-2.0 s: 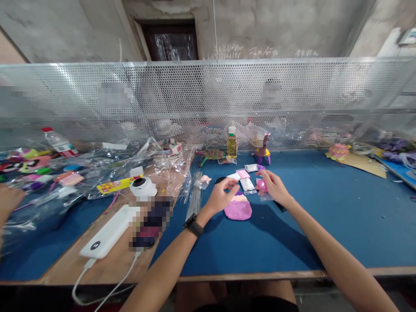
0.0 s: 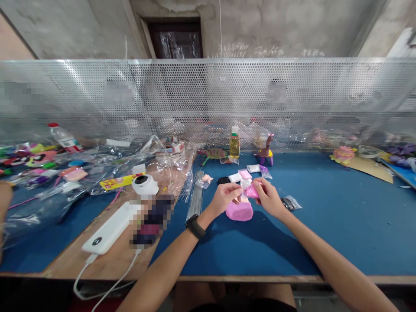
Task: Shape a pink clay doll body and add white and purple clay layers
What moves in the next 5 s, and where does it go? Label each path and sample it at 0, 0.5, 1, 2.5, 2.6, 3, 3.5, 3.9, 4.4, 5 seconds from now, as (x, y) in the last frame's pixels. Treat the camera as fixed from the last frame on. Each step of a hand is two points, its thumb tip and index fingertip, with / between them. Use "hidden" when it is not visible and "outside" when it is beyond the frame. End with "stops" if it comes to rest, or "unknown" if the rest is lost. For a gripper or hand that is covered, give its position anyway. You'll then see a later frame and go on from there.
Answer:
clear bag of hot pink clay: (250, 191) (250, 191) (249, 190) (255, 193) (251, 190) (247, 187) (245, 190) (244, 186) (241, 188) (239, 189)
left hand: (243, 190)/(243, 193) (242, 193)/(243, 194) (245, 188)/(244, 191) (246, 196)/(245, 200) (244, 192)/(244, 196) (247, 197)/(248, 195) (246, 195)/(243, 194) (244, 188)/(240, 181) (245, 188)/(243, 181) (243, 185)/(243, 188)
right hand: (254, 182)/(252, 187) (254, 182)/(252, 187) (252, 186)/(252, 187) (247, 191)/(248, 193) (249, 188)/(253, 188) (245, 194)/(249, 195) (252, 191)/(252, 191) (253, 185)/(250, 184) (249, 189)/(246, 186) (248, 191)/(243, 185)

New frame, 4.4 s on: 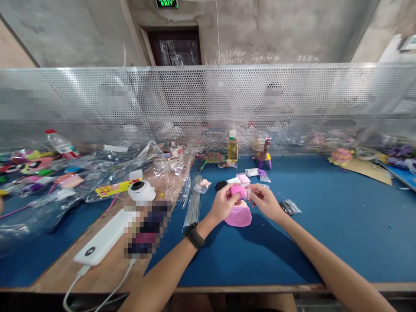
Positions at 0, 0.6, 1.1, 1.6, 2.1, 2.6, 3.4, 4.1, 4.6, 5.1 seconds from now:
clear bag of hot pink clay: (239, 192) (238, 196) (240, 198) (242, 202) (241, 204) (234, 198) (237, 198) (234, 198) stops
small hot pink clay lump: hidden hidden hidden hidden hidden (270, 177) (259, 206) stops
left hand: (243, 193)/(241, 185) (241, 190)/(241, 192) (243, 198)/(241, 188) (238, 200)/(240, 204) (242, 204)/(243, 205) (234, 200)/(236, 191) (250, 202)/(244, 197) (245, 195)/(243, 200) (245, 197)/(241, 188) (239, 189)/(236, 194)
right hand: (247, 193)/(244, 190) (247, 196)/(241, 189) (247, 196)/(242, 191) (245, 201)/(240, 196) (245, 201)/(244, 200) (268, 177)/(263, 185) (251, 197)/(248, 189) (251, 199)/(249, 201) (249, 195)/(248, 198) (247, 195)/(247, 198)

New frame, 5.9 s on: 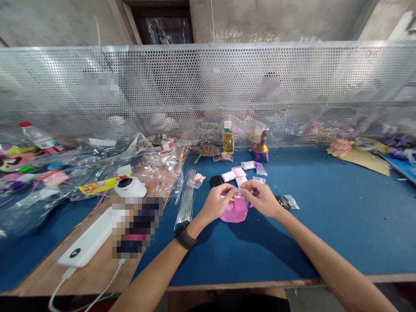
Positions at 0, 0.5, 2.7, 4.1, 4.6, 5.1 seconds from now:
clear bag of hot pink clay: (237, 198) (235, 200) (204, 195) stops

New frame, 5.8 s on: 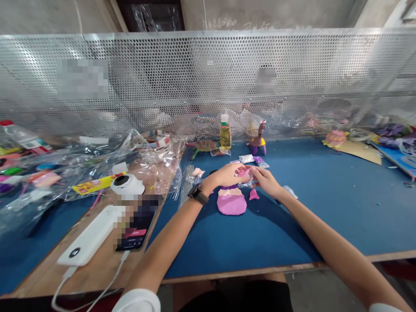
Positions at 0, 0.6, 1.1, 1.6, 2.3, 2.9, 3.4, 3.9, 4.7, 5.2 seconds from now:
clear bag of light pink clay: (244, 174) (242, 170) (247, 172) (246, 172) (237, 174) (256, 169) (246, 172) (245, 173) (250, 171) (248, 179)
left hand: (250, 179)/(248, 173) (245, 173)/(241, 166) (253, 172)/(241, 182) (244, 176)/(243, 182) (238, 185)/(236, 190) (167, 199)/(160, 197) (162, 201)/(148, 192) (162, 201)/(147, 192) (246, 178)/(244, 183) (242, 179)/(238, 185)
right hand: (250, 169)/(243, 170) (248, 173)/(246, 178) (248, 178)/(249, 182) (247, 179)/(248, 184) (243, 184)/(244, 188) (256, 175)/(257, 179) (253, 178)/(256, 182) (252, 179)/(255, 183) (250, 176)/(248, 178) (246, 181)/(245, 183)

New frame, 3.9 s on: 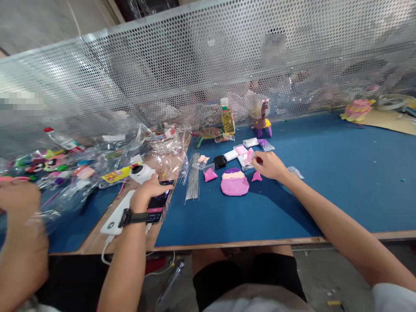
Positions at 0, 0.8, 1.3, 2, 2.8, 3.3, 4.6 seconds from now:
clear bag of light pink clay: (250, 157) (252, 153) (249, 161) (253, 155) (250, 152) (239, 159) (232, 169)
left hand: (174, 186)/(160, 179) (248, 161)/(246, 166) (244, 162)/(240, 168) (247, 160)/(245, 167) (248, 155)/(247, 142) (237, 161)/(237, 163) (234, 167)/(229, 172)
right hand: (254, 161)/(257, 165) (251, 158)/(250, 161) (248, 164)/(248, 166) (252, 161)/(254, 165) (260, 155)/(261, 164) (247, 161)/(252, 160) (238, 168)/(241, 169)

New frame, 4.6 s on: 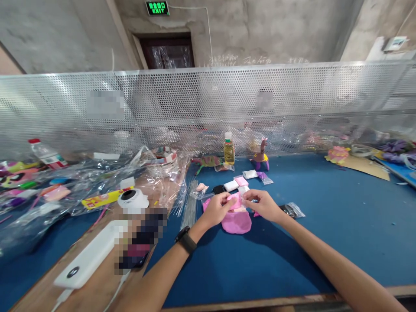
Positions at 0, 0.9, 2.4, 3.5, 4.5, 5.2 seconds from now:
clear bag of light pink clay: (235, 201) (234, 199) (236, 200) (234, 198) (218, 189) (211, 191)
left hand: (238, 200)/(232, 205) (233, 197)/(235, 197) (235, 194)/(237, 194) (239, 200)/(239, 199) (223, 188)/(222, 187) (212, 189)/(212, 186)
right hand: (242, 201)/(244, 202) (243, 200)/(242, 200) (246, 198)/(244, 197) (243, 200)/(243, 197) (261, 181)/(261, 186) (256, 193)/(255, 193)

